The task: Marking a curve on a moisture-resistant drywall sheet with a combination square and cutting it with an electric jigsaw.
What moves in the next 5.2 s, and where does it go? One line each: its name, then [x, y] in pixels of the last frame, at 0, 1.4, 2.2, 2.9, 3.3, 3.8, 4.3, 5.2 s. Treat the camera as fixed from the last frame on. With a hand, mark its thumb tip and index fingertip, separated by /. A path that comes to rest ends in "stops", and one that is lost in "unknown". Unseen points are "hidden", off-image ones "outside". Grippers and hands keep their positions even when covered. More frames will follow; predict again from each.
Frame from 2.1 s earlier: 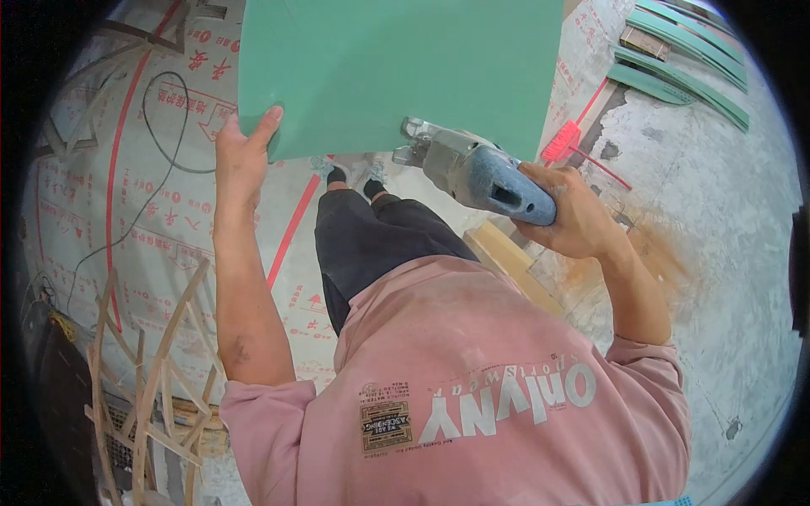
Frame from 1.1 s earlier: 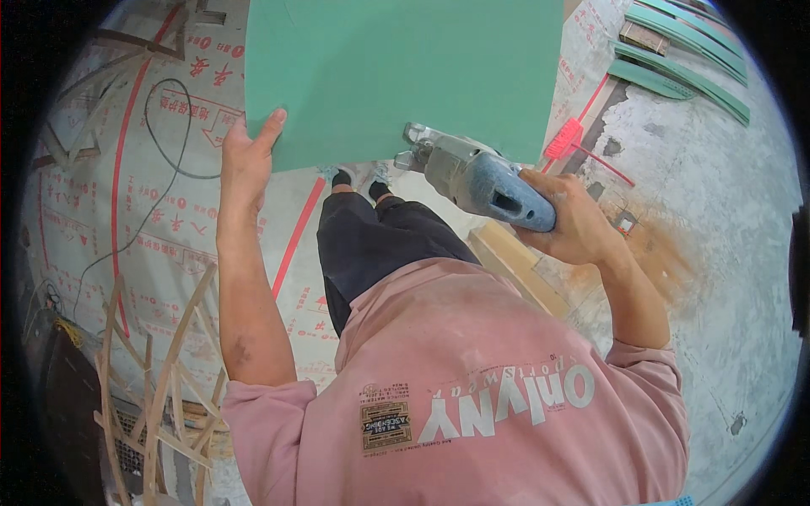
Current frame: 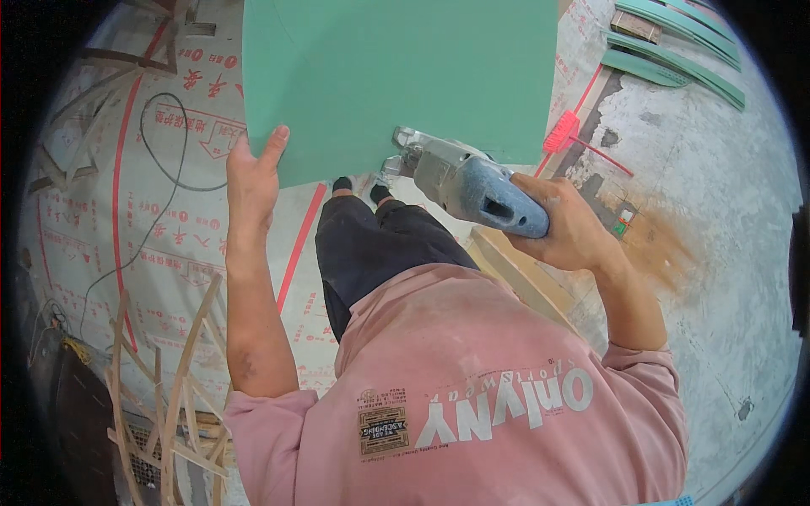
green drywall sheet: [400, 83] [401, 85] [407, 86] [411, 88] [413, 87] stops
left hand: [285, 126]/[276, 121] [299, 135]/[293, 130] [306, 137]/[298, 130] [309, 137]/[301, 131] [312, 136]/[305, 129] [317, 137]/[310, 130] [314, 134]/[308, 129] [322, 145]/[322, 138]
right hand: [518, 232]/[510, 204] [519, 238]/[513, 211] [516, 238]/[508, 209] [518, 232]/[510, 205] [517, 233]/[506, 203] [512, 233]/[507, 206] [507, 229]/[504, 204] [506, 244]/[503, 217]

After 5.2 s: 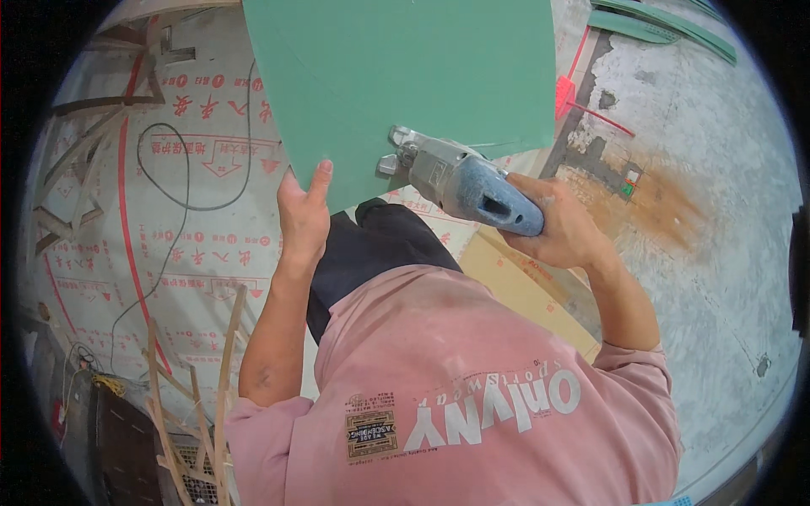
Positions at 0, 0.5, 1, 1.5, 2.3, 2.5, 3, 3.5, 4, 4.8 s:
green drywall sheet: [409, 87] [412, 89] [413, 86] [413, 84] [421, 82] [421, 82] [418, 83] [416, 81] [421, 84] [427, 87]
left hand: [327, 159]/[325, 151] [330, 161]/[327, 152] [333, 159]/[331, 149] [335, 160]/[332, 152] [351, 185]/[345, 163] [352, 186]/[346, 165] [346, 182]/[338, 162] [362, 191]/[354, 171] [365, 191]/[360, 174] [371, 194]/[364, 175]

